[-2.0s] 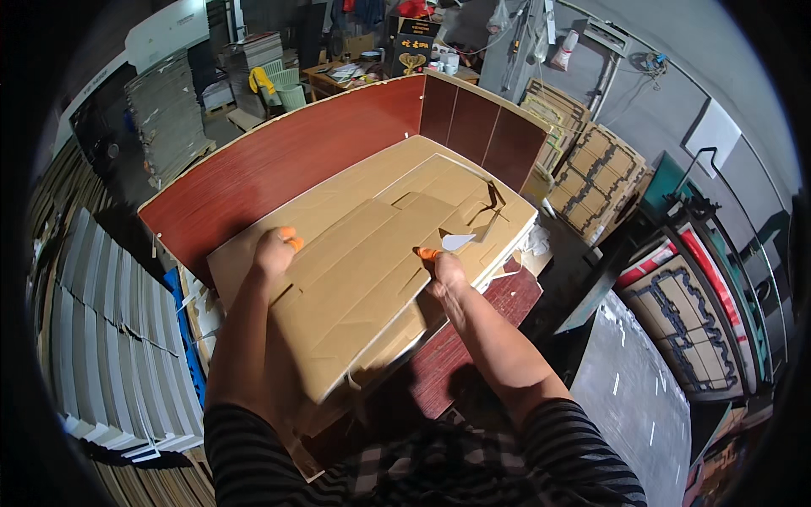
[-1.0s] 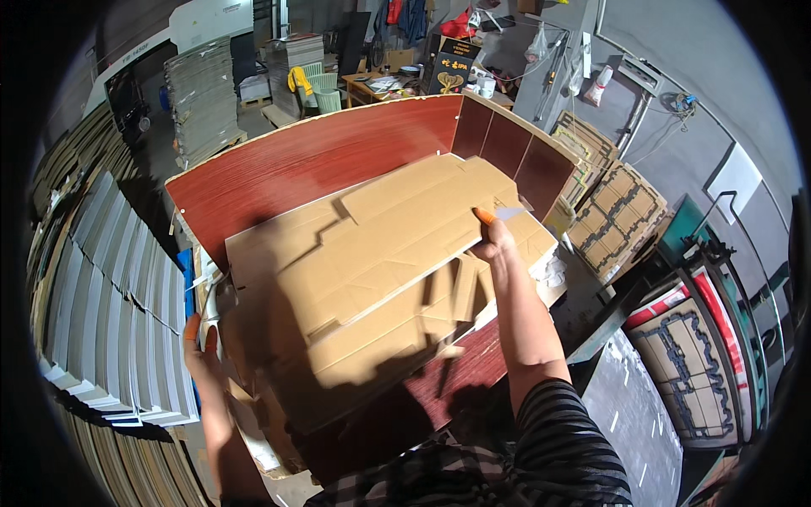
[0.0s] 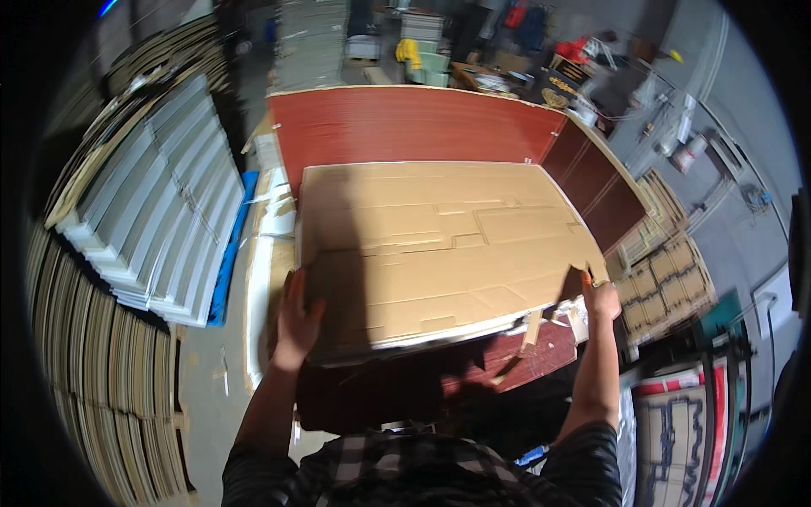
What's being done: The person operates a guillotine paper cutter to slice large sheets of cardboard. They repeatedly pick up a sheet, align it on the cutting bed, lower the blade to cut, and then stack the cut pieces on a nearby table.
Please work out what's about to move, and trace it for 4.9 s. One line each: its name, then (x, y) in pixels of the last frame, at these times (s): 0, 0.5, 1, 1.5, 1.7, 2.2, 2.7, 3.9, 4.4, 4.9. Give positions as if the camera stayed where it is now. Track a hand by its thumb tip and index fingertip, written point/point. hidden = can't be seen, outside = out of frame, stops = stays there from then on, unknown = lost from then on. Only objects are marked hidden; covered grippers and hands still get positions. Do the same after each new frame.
brown cardboard sheet: (444, 251) (436, 236) (443, 244) (455, 247) (458, 245) stops
narrow cardboard strip: (527, 342) (527, 342) (527, 342) (527, 342) (527, 342) (552, 361) (509, 358) (465, 355) (435, 363) (415, 349)
left hand: (317, 304)/(301, 270) (394, 330)/(383, 289) (352, 278)/(336, 236) (369, 275)/(357, 232) (381, 277)/(368, 238) (374, 274)/(365, 235) (372, 270)/(362, 232) (381, 264)/(371, 231) (392, 269)/(378, 232) (388, 266)/(376, 233)
right hand: (580, 270)/(597, 282) (521, 271)/(546, 253) (516, 267)/(542, 253) (513, 272)/(543, 255) (530, 287)/(558, 275) (538, 325)/(532, 334) (516, 326)/(506, 326) (473, 327)/(468, 327) (456, 325)/(453, 326) (434, 334)/(427, 337)

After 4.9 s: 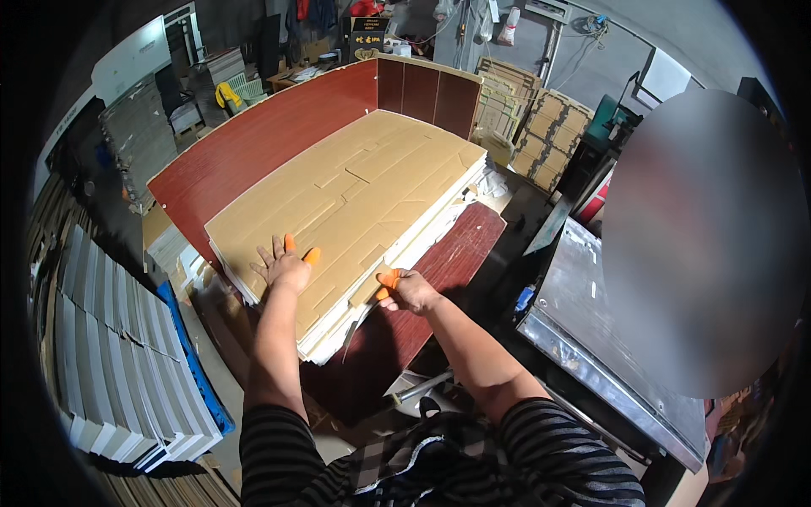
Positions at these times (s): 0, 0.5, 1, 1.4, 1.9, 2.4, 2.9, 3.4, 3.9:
brown cardboard sheet: hidden hidden outside outside hidden (674, 348) (668, 354) (661, 329) (673, 338)
left hand: (310, 251)/(285, 236) (281, 223)/(264, 209) (640, 314)/(658, 288) (674, 366)/(689, 344) (671, 361)/(684, 341) (664, 349)/(671, 318) (601, 349)/(596, 325) (587, 311)/(582, 297) (631, 381)/(630, 353)
right hand: (378, 273)/(376, 280) (469, 426)/(471, 422) outside outside unknown

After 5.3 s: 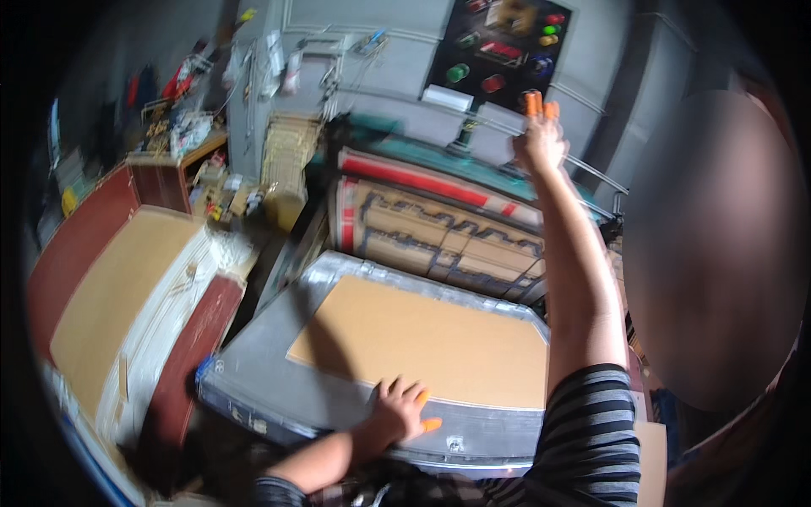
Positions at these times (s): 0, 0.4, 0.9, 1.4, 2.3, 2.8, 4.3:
brown cardboard sheet: (424, 340) (404, 344) (440, 323) hidden hidden (470, 381) (354, 412)
left hand: (433, 423)/(421, 395) (441, 426)/(423, 394) (443, 347)/(431, 331) (488, 359)/(499, 348) (441, 478)/(445, 464) (395, 396)/(392, 366) (219, 346)/(226, 344)
right hand: (516, 134)/(523, 106) (519, 134)/(524, 93) (613, 231)/(645, 160) outside outside (571, 414)/(594, 392) (519, 477)/(514, 463)

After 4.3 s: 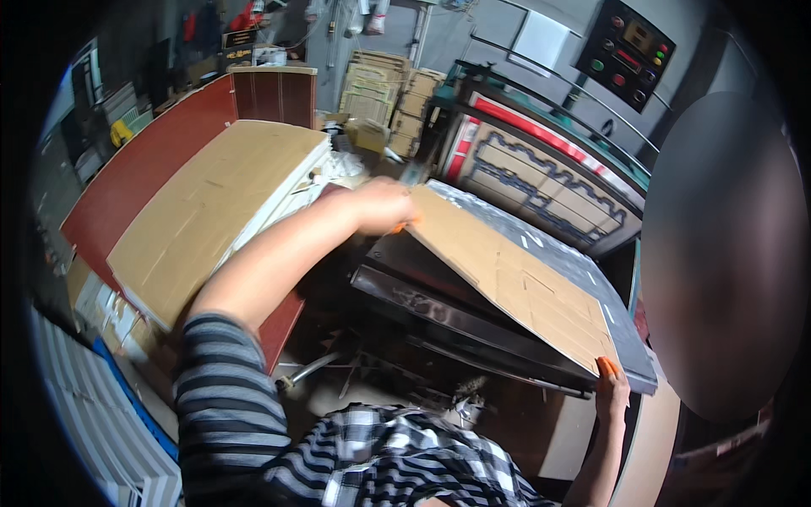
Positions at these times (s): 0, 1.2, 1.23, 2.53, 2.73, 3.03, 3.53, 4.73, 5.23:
brown cardboard sheet: (520, 285) (170, 175) (163, 181) (206, 229) (206, 233) (207, 230) (204, 230) (231, 202) (231, 202)
brown cardboard sheet: (653, 444) hidden hidden hidden hidden hidden hidden (658, 449) (697, 428)
right hand: (601, 374)/(600, 360) (436, 224)/(423, 202) (419, 215)/(404, 193) (273, 204)/(290, 199) (270, 202)/(281, 196) (289, 203)/(294, 193) (263, 209)/(278, 209) (615, 460)/(638, 462) (685, 447)/(683, 450)

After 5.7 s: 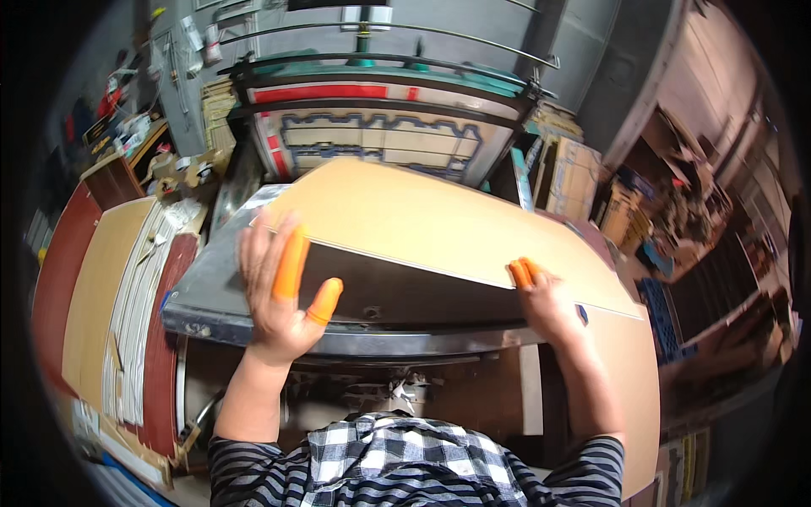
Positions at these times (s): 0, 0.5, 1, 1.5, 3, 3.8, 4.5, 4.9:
brown cardboard sheet: (437, 234) (374, 254) (357, 228) (356, 234) (352, 228) (349, 229) hidden hidden
left hand: (332, 278)/(305, 231) (301, 303)/(290, 280) (284, 298)/(281, 275) (299, 285)/(292, 271) (348, 305)/(334, 280) (364, 278)/(348, 262) (375, 274)/(362, 274) (340, 306)/(320, 294)
right hand: (524, 290)/(525, 268) (411, 306)/(408, 294) (413, 281)/(402, 267) (408, 280)/(401, 269) (375, 32)/(384, 1) (413, 34)/outside (543, 274)/(539, 247) (547, 293)/(546, 265)

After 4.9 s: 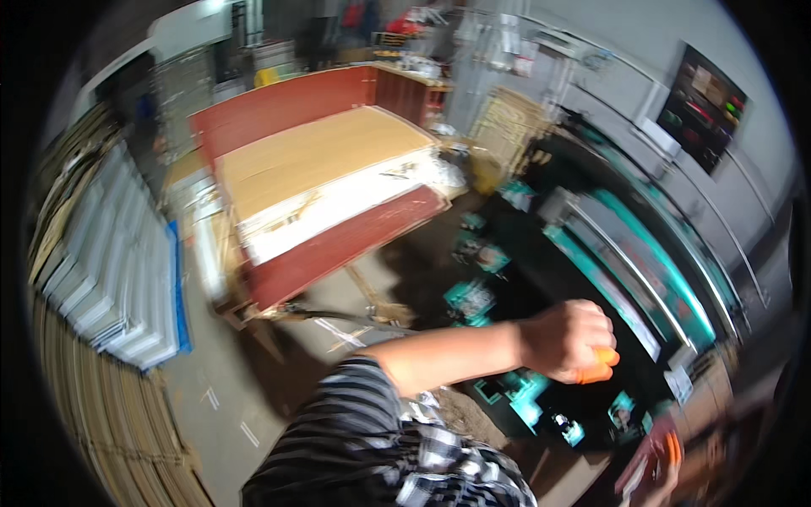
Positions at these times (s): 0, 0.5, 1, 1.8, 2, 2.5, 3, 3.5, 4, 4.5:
brown cardboard sheet: hidden hidden (572, 334) (553, 351) (555, 355) (531, 302) (306, 141) (318, 158) (378, 140) (378, 140)
left hand: (603, 372)/(602, 356) (654, 261)/(666, 226) (531, 294)/(533, 263) (460, 328)/(489, 309) (446, 302)/(475, 290) (426, 164)/(433, 164) (183, 194)/(187, 173) (266, 220)/(269, 207) (393, 179)/(398, 160) (577, 340)/(601, 326)
right hand: (659, 457)/(673, 439) outside/(665, 500) (629, 464)/(645, 452) (580, 465)/(609, 448) (594, 467)/(600, 459) (571, 423)/(578, 402) (402, 160)/(399, 141) (345, 284)/(348, 272) outside outside

